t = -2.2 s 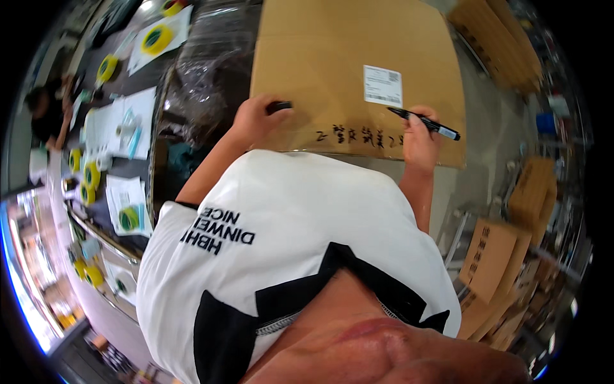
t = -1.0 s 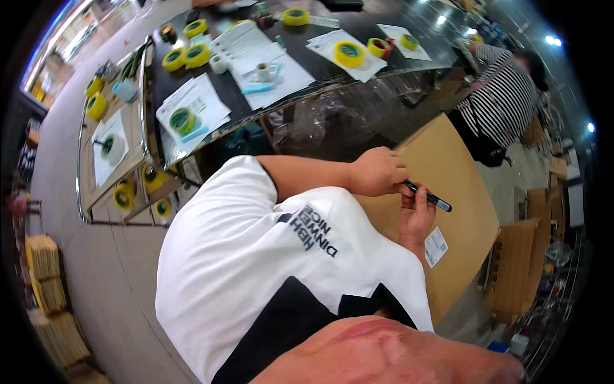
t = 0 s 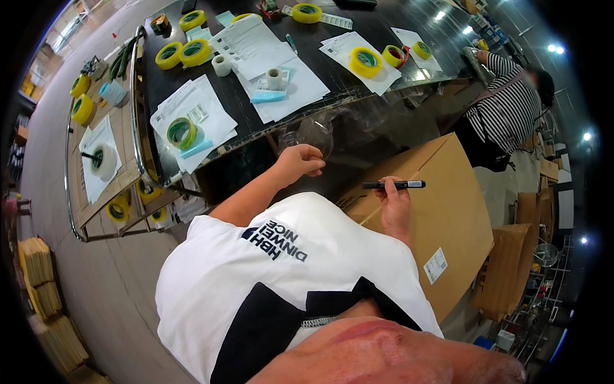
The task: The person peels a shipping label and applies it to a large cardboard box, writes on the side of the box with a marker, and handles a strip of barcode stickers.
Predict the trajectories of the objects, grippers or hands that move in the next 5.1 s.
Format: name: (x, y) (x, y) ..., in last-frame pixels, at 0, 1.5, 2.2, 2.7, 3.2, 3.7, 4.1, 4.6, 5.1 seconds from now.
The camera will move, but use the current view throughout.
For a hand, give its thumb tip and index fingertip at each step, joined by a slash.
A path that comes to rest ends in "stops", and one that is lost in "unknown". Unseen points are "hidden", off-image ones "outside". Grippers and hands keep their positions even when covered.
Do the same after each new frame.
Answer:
black marker pen: (395, 184) (324, 77) stops
yellow tape roll: (307, 12) (307, 12) (307, 12) (304, 15) (359, 17) (370, 17) stops
long barcode sticker strip: (332, 19) (332, 19) (332, 19) (332, 19) (321, 19) (319, 28) (312, 6) (288, 2) (317, 10)
left hand: (322, 163)/(321, 158) (245, 137)/(241, 132) (236, 139)/(232, 137) (258, 39)/(257, 31) (300, 25)/(310, 19) (302, 34)/(318, 30) (281, 14)/(288, 14) (228, 18)/(233, 9) (291, 18)/(287, 17)
right hand: (389, 181)/(386, 179) (321, 84)/(329, 80) (347, 28)/(348, 24) (304, 27)/(302, 20) (356, 24)/(359, 20) (347, 25)/(347, 19) (319, 28)/(317, 18) (294, 18)/(287, 19) (327, 7)/(320, 9)

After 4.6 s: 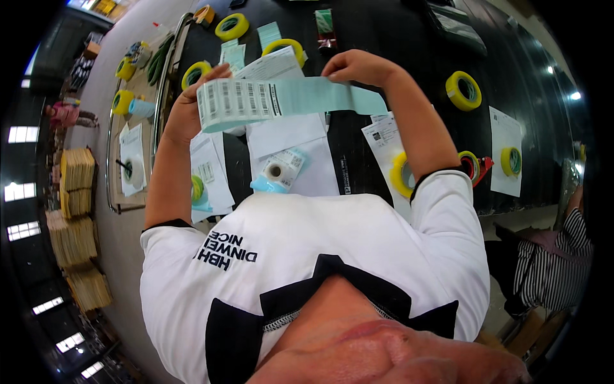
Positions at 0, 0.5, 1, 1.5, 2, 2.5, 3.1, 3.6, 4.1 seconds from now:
long barcode sticker strip: (283, 98) (320, 133) (314, 162) (305, 169) (330, 170) (335, 154) (400, 112) (320, 135) (370, 103)
short barcode sticker strip: hidden hidden hidden hidden hidden hidden (277, 93) (331, 106) (370, 95)
left hand: (216, 96)/(219, 85) (298, 113)/(304, 96) (317, 126)/(319, 115) (315, 117)/(319, 114) (317, 121)/(318, 122) (311, 111)/(312, 109) (279, 61)/(287, 59) (321, 27)/(322, 33) (331, 120)/(340, 116)
right hand: (332, 80)/(325, 77) (365, 101)/(357, 97) (335, 123)/(336, 118) (329, 129)/(329, 122) (336, 122)/(338, 117) (341, 124)/(348, 115) (404, 62)/(404, 56) (357, 43)/(341, 35) (454, 29)/(443, 18)

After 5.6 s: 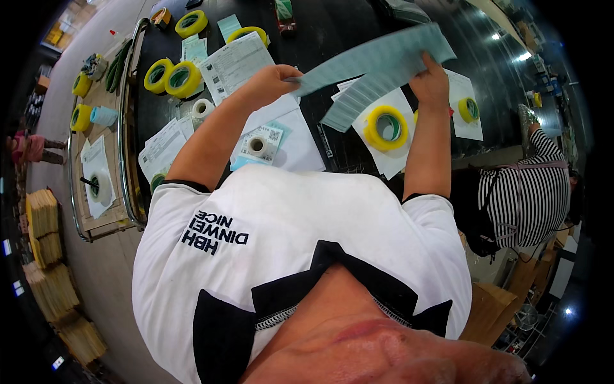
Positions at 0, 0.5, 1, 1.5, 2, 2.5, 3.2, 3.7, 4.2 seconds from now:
long barcode sticker strip: (384, 82) (365, 144) (366, 144) (367, 149) (384, 134) (402, 117) (408, 98) (400, 97) (388, 95)
short barcode sticker strip: (360, 60) (320, 96) (315, 92) (318, 93) (289, 75) (288, 93) (291, 99) stops
left hand: (296, 87)/(303, 83) (289, 64)/(298, 54) (277, 62)/(287, 36) (268, 55)/(273, 31) (236, 41)/(234, 22) (247, 45)/(249, 29) (254, 53)/(256, 37) (260, 55)/(262, 40) (265, 62)/(269, 40)
right hand: (426, 58)/(419, 45) (365, 145)/(357, 140) (359, 151)/(346, 146) (364, 145)/(353, 140) (401, 133)/(397, 111) (452, 118)/(446, 96) (457, 102)/(449, 82) (457, 103)/(449, 82) (431, 92)/(431, 76)

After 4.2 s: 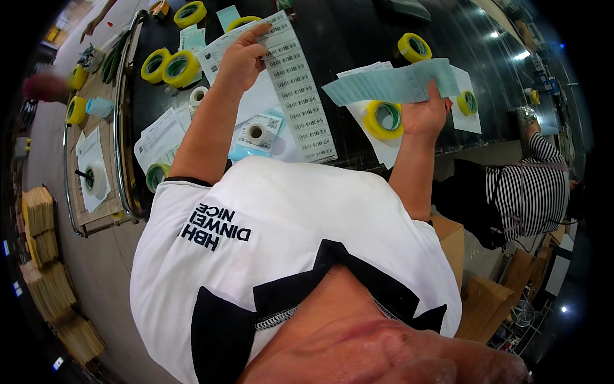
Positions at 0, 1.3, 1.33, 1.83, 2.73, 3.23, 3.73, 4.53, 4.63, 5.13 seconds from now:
long barcode sticker strip: (391, 83) (353, 111) (353, 111) hidden hidden hidden (353, 96) (394, 113) (393, 109) (399, 117)
short barcode sticker strip: (296, 88) (323, 81) (325, 81) (324, 83) (325, 85) (325, 86) (298, 67) (320, 58) stops
left hand: (267, 47)/(271, 26) (295, 55)/(290, 20) (296, 57)/(288, 22) (311, 84)/(311, 52) (310, 87)/(315, 60) (308, 88)/(313, 57) (274, 59)/(279, 38) (311, 44)/(312, 40) (313, 45)/(316, 41) (317, 51)/(316, 35)
right hand: (435, 80)/(435, 65) (339, 74)/(330, 70) (340, 74)/(330, 70) (345, 90)/(334, 85) (349, 91)/(335, 90) (347, 93)/(334, 91) (372, 84)/(365, 70) (424, 90)/(432, 78) (421, 88)/(426, 78) (434, 110)/(435, 105)

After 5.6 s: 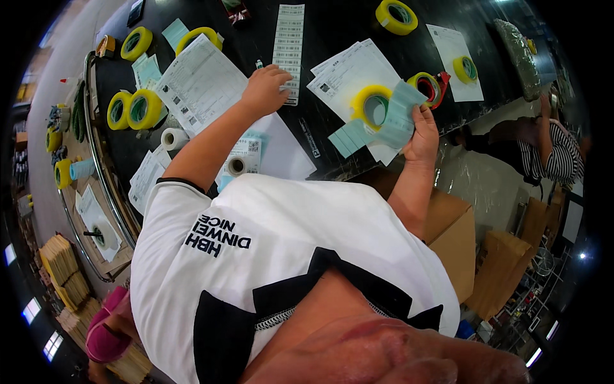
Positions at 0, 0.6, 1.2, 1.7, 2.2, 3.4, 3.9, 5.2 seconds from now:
yellow tape roll: (396, 16) (396, 15) (290, 30) (286, 39) stops
long barcode sticker strip: (386, 125) (360, 124) (365, 113) (382, 127) (370, 168) (368, 166) (346, 182) (366, 179)
left hand: (286, 90)/(290, 78) (388, 28)/(398, 22) (287, 51)/(297, 33) (357, 116)/(369, 97) (351, 151)/(358, 145) (348, 162)/(354, 154) (328, 121)/(330, 119) (349, 166)/(350, 160)
right hand: (416, 107)/(413, 98) (381, 109)/(378, 101) (388, 98)/(383, 93) (413, 105)/(406, 97) (417, 124)/(405, 112) (388, 142)/(376, 128) (367, 149)/(352, 136) (389, 138)/(379, 131)

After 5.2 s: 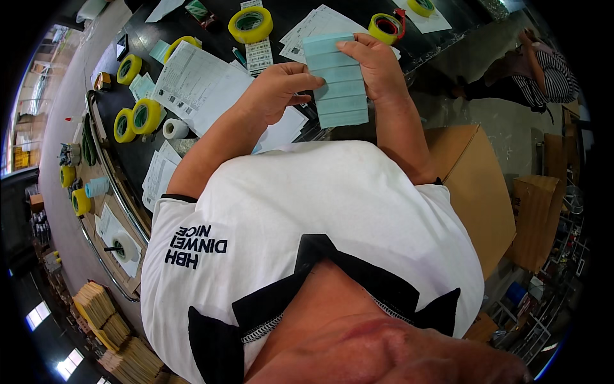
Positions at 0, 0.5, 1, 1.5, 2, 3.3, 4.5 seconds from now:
yellow tape roll: (349, 51) (349, 51) (349, 51) (349, 51) (347, 53) (346, 59) (355, 63)
long barcode sticker strip: (337, 81) (336, 81) (348, 73) (291, 59) (314, 74) (336, 59) (336, 59)
left hand: (319, 78)/(322, 79) (318, 79)/(322, 79) (309, 73)/(295, 45) (259, 34)/(271, 34) (298, 56)/(300, 56) (276, 57)/(280, 45) (201, 112)/(191, 102)
right hand: (343, 43)/(335, 44) (344, 43)/(333, 44) (364, 38)/(355, 36) (358, 69)/(352, 70) (352, 79)/(351, 63) (348, 86)/(347, 72) (393, 60)/(399, 59)

